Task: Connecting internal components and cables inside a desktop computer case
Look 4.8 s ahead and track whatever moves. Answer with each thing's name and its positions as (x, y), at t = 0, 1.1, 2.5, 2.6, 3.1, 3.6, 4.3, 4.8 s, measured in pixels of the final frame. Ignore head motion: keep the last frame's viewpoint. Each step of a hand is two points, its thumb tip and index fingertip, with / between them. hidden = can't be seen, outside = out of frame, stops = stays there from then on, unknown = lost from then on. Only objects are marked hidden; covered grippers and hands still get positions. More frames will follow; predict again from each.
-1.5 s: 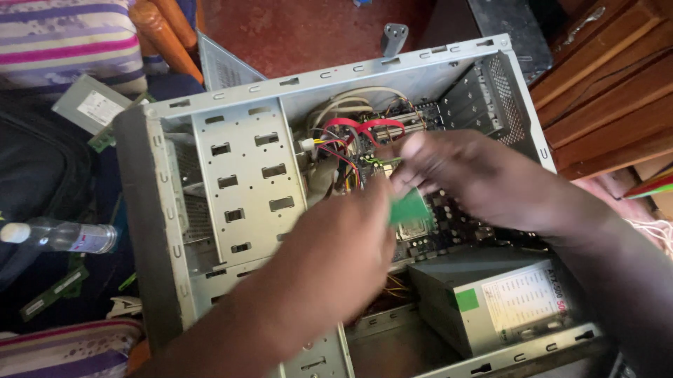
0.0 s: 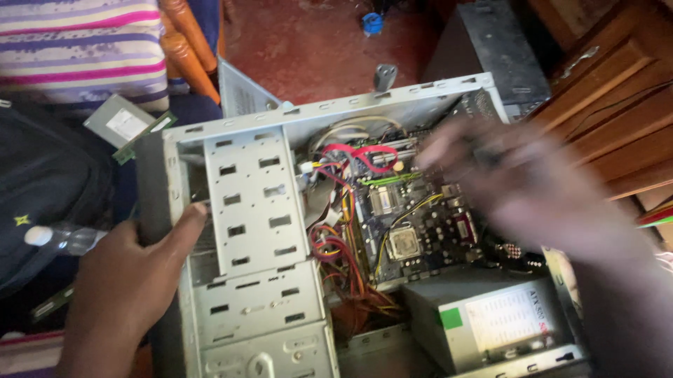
green RAM stick: (487, 160) (517, 84) (173, 219) (174, 216) (113, 182) (466, 218) (498, 194) (583, 183)
black power cord with plug: (385, 78) (544, 20) (166, 154) (177, 153) (282, 86) (429, 139) (585, 196) (654, 191)
left hand: (202, 207)/(175, 244) (487, 139)/(466, 128) (171, 226)/(175, 231) (169, 223)/(168, 231) (131, 209)/(120, 209) (455, 249)/(416, 200) (491, 218)/(452, 198) (577, 224)/(537, 200)
right hand: (433, 163)/(419, 167) (515, 13)/(503, 27) (105, 189)/(97, 166) (118, 190)/(111, 163) (227, 121)/(228, 107) (587, 52)/(573, 38) (607, 202)/(579, 193) (599, 184)/(606, 206)

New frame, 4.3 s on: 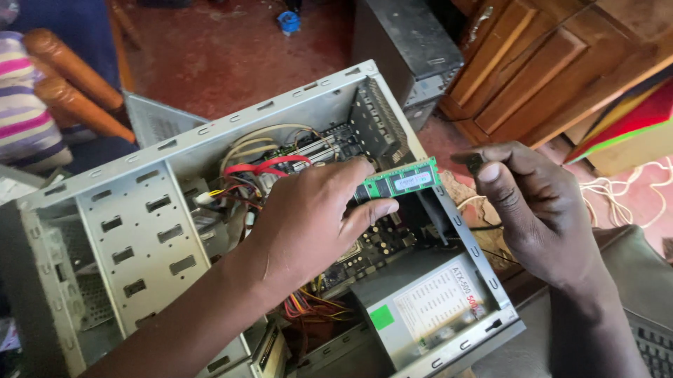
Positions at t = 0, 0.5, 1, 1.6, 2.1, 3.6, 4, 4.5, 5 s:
open desktop computer case: (268, 257) (268, 257) (268, 257) (268, 257) (268, 257) (270, 220) (289, 207) (312, 206) (313, 207)
green RAM stick: (394, 183) (452, 160) outside (583, 345) outside hidden hidden (622, 377) (622, 377)
black power cord with plug: (477, 165) (525, 151) outside outside outside (452, 172) (472, 255) (467, 247) (459, 258)
left hand: (394, 207)/(352, 197) (454, 201)/(421, 184) outside (580, 269)/(597, 285) (607, 318)/(636, 308) (435, 183)/(420, 184) (470, 262)/(412, 217) (458, 263)/(422, 233) (457, 266)/(427, 237)
right hand: (488, 170)/(468, 165) (470, 157)/(481, 176) outside (639, 344)/(632, 360) outside (470, 174)/(453, 165) (482, 248)/(468, 254) (481, 243)/(462, 245) (471, 255)/(459, 258)

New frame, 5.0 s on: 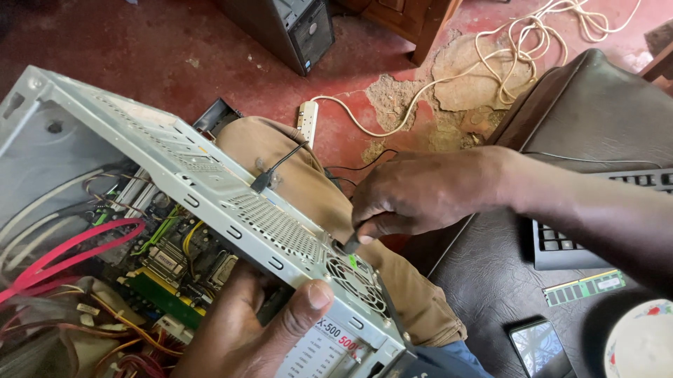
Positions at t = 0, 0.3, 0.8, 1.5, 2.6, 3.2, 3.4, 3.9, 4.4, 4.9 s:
open desktop computer case: (158, 262) (161, 262) (128, 296) (114, 364) stops
black power cord with plug: (351, 244) (341, 243) (332, 247) hidden hidden hidden hidden hidden hidden hidden
left hand: (317, 291)/(308, 234) (318, 288)/(310, 231) (321, 293)/(331, 244) outside/(134, 347) outside outside (229, 337)/(235, 326) (257, 324)/(256, 285) (255, 327)/(251, 289) (254, 326)/(249, 282)
right hand: (359, 239)/(358, 237) (347, 247)/(348, 248) (338, 260)/(328, 254) outside/(36, 319) (60, 331)/(53, 299) (52, 338)/(42, 310) (33, 335)/(27, 305) (42, 335)/(42, 301) (38, 334)/(37, 304) (26, 344)/(31, 307)

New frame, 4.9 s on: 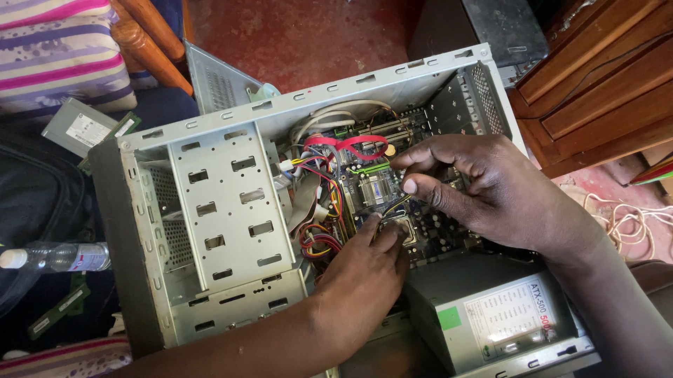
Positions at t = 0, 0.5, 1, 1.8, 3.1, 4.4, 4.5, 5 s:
multicolored power wires with white connector: (306, 165) (306, 165) (306, 165) (283, 178) (297, 159) stops
left hand: (393, 282)/(404, 248) (393, 283)/(403, 250) (394, 273)/(395, 264) (395, 278)/(388, 253) (372, 266)/(361, 220) (165, 234)/(144, 219) stops
right hand: (411, 186)/(397, 166) (413, 180)/(391, 161) (306, 200)/(284, 158) (287, 180)/(292, 174) (343, 168)/(358, 172) (374, 312)/(384, 277) (375, 313)/(387, 280) (393, 356)/(378, 263)

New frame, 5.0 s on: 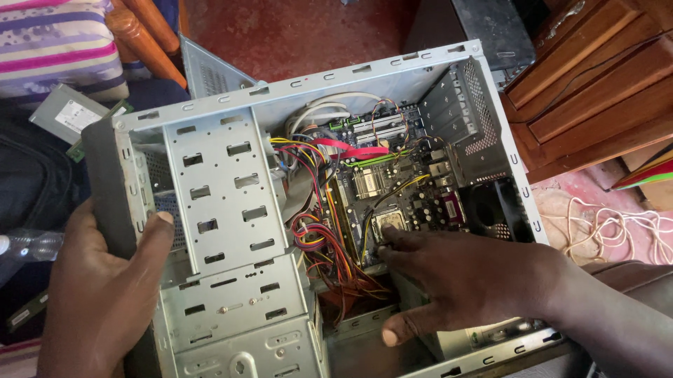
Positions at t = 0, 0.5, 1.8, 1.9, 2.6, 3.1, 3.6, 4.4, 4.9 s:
left hand: (161, 218)/(142, 203) (165, 223)/(140, 210) (160, 224)/(140, 211) (160, 224)/(138, 210) (166, 230)/(132, 193) (170, 241)/(128, 188) (166, 226)/(136, 215) stops
right hand: (390, 340)/(374, 252) (391, 349)/(383, 251) (392, 349)/(380, 248) (392, 348)/(380, 246) (394, 340)/(380, 240) stops

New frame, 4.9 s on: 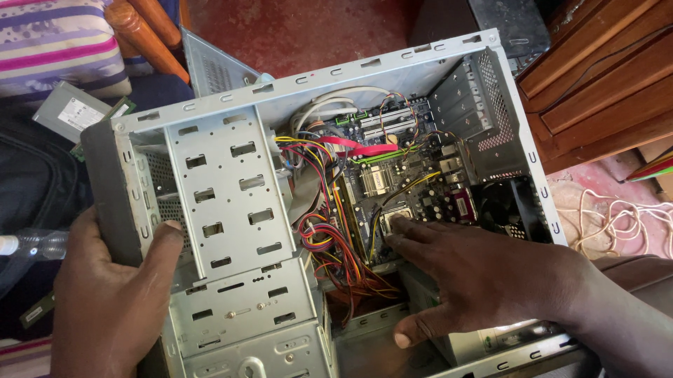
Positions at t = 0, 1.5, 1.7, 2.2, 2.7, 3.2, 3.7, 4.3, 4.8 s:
right hand: (401, 341)/(384, 238) (397, 297)/(391, 236) (423, 196)/(445, 200) (439, 170)/(443, 171) (439, 166)/(444, 166) (441, 169)/(449, 170) (441, 171)/(438, 167) (451, 170)/(447, 178) (440, 167)/(446, 171)

